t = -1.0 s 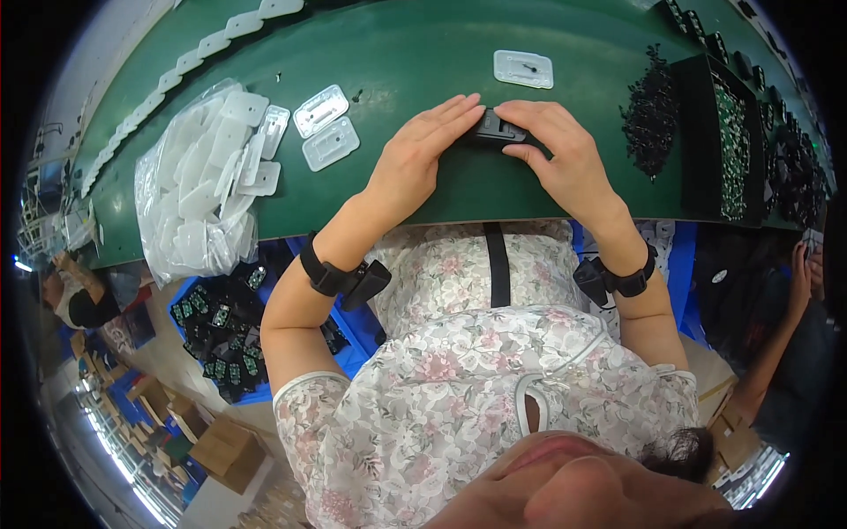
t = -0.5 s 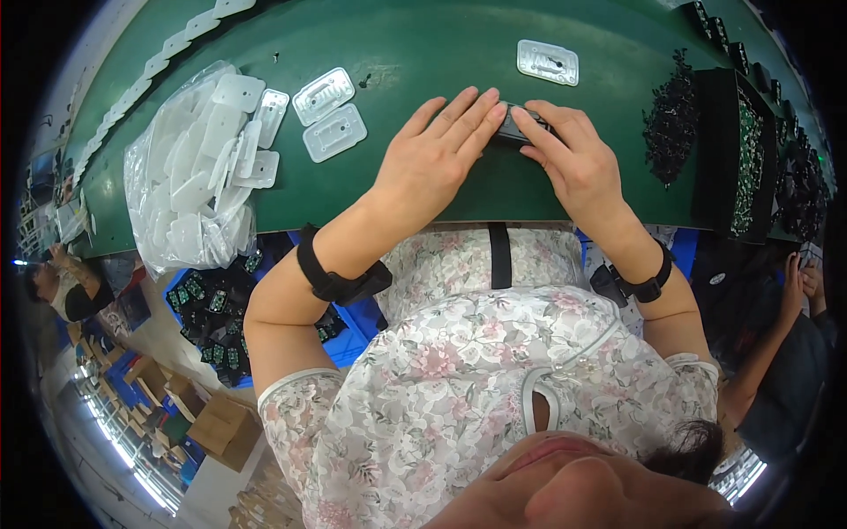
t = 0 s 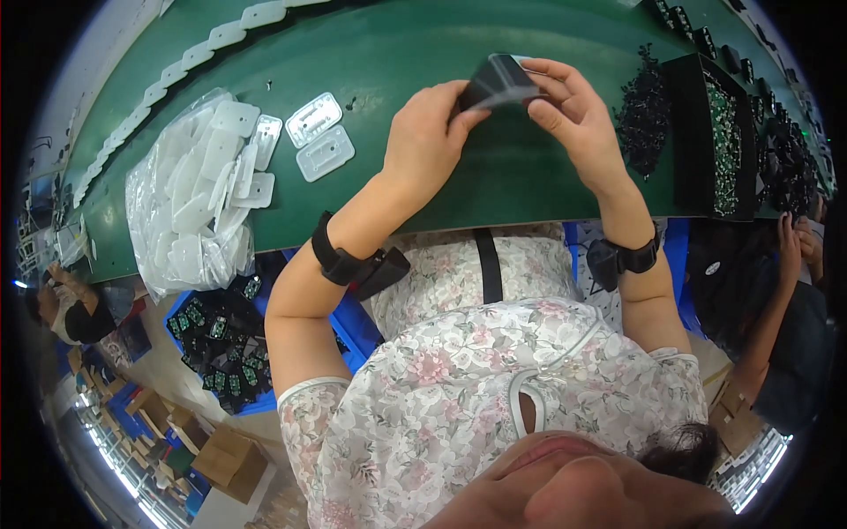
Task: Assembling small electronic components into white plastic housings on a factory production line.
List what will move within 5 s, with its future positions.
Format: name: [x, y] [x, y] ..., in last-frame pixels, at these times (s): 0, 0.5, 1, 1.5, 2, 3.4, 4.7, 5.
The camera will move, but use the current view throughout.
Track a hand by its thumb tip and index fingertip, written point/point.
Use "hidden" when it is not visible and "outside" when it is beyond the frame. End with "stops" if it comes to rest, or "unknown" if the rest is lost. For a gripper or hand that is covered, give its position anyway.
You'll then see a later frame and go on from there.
black housing with white cover: [500, 83] outside outside outside stops
white plastic cover: [520, 72] [520, 72] [520, 72] [520, 72] [539, 65] [487, 70] hidden [489, 37]
black plastic housing: hidden hidden hidden hidden hidden [540, 138] [502, 81] [474, 24]
left hand: [480, 113]/[472, 84] [501, 59]/[491, 44] [520, 70]/[514, 54] [514, 90]/[516, 49] [501, 81]/[512, 35] [462, 94]/[471, 53] [468, 117]/[484, 67] [477, 63]/[460, 37]
right hand: [520, 113]/[519, 67] outside outside outside [758, 143]/[763, 129] [555, 154]/[548, 115] [525, 80]/[500, 45] [511, 36]/[503, 10]

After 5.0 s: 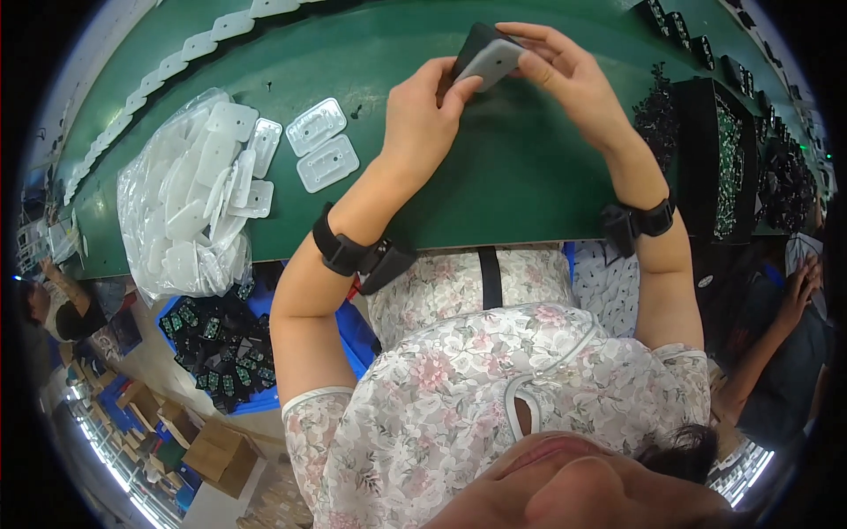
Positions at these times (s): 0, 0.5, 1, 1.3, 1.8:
white plastic cover: [491, 65] outside outside [597, 9] [597, 9]
black plastic housing: [475, 48] outside outside [591, 22] [591, 22]
left hand: [476, 88]/[461, 60] [507, 83]/[501, 64] [515, 86]/[513, 67] [451, 77]/[453, 63] [410, 66]/[415, 56]
right hand: [512, 64]/[504, 35] outside outside [719, 136]/[704, 91] [576, 237]/[584, 219]

